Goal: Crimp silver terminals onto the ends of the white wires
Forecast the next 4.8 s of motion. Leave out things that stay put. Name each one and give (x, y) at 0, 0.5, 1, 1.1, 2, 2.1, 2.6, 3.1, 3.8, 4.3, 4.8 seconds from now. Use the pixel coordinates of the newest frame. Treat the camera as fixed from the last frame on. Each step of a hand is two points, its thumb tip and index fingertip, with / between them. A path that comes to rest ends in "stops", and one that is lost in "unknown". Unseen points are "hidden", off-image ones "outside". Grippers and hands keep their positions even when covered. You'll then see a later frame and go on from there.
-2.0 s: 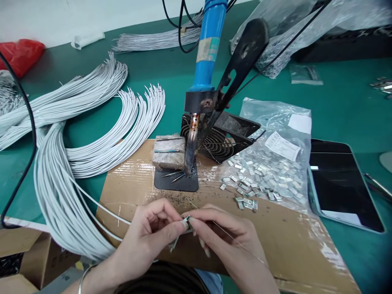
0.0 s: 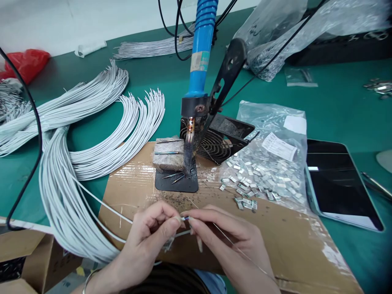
single white cable: (165, 222) (163, 231) (162, 224) (162, 225) (165, 225) (164, 224) (163, 216) (163, 215) (167, 217) stops
small silver connector: (187, 220) (193, 230) (188, 218) (188, 219) (186, 214) (186, 215) (201, 209) (195, 210) stops
thin solder wire: (225, 237) (231, 229) (223, 233) (224, 234) (216, 240) (219, 240) (235, 228) (232, 228) (232, 233) (232, 233) hidden
left hand: (179, 215)/(179, 232) (188, 228)/(180, 244) (181, 217)/(179, 233) (181, 218)/(180, 234) (180, 208)/(178, 221) (184, 210)/(179, 223) (181, 205)/(178, 215) (181, 207)/(178, 215) (187, 215)/(184, 220) (190, 216)/(185, 219) (188, 209)/(184, 215)
right hand: (188, 216)/(181, 214) (193, 222)/(191, 236) (188, 216)/(184, 216) (187, 219)/(182, 222) (194, 221)/(182, 216) (194, 222)/(180, 218) (202, 203)/(200, 204) (197, 204)/(195, 209) (195, 207)/(192, 215) (195, 207)/(194, 217) (217, 206)/(196, 201)

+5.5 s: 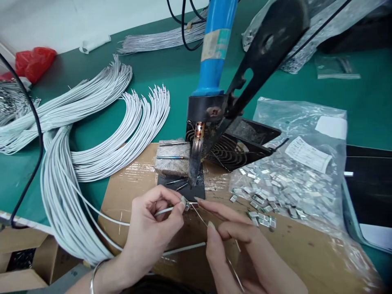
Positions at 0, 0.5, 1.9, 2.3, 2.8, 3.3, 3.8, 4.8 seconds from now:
single white cable: (164, 211) (164, 206) (167, 200) stops
small silver connector: (189, 205) (189, 197) (190, 190) stops
thin solder wire: hidden (202, 214) (202, 207) stops
left hand: (183, 203)/(181, 211) (180, 198)/(180, 205) (184, 192)/(184, 197) stops

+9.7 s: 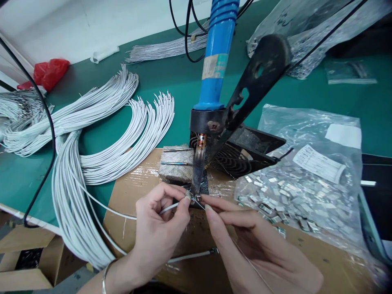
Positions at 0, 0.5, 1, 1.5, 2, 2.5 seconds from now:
thin solder wire: (228, 238) (231, 239) (232, 240) (233, 241) (234, 246) (232, 245)
right hand: (207, 208)/(211, 226) (208, 208)/(210, 226) (206, 209)/(207, 223) (206, 208)/(208, 218) (206, 207)/(206, 216) (205, 210)/(204, 218)

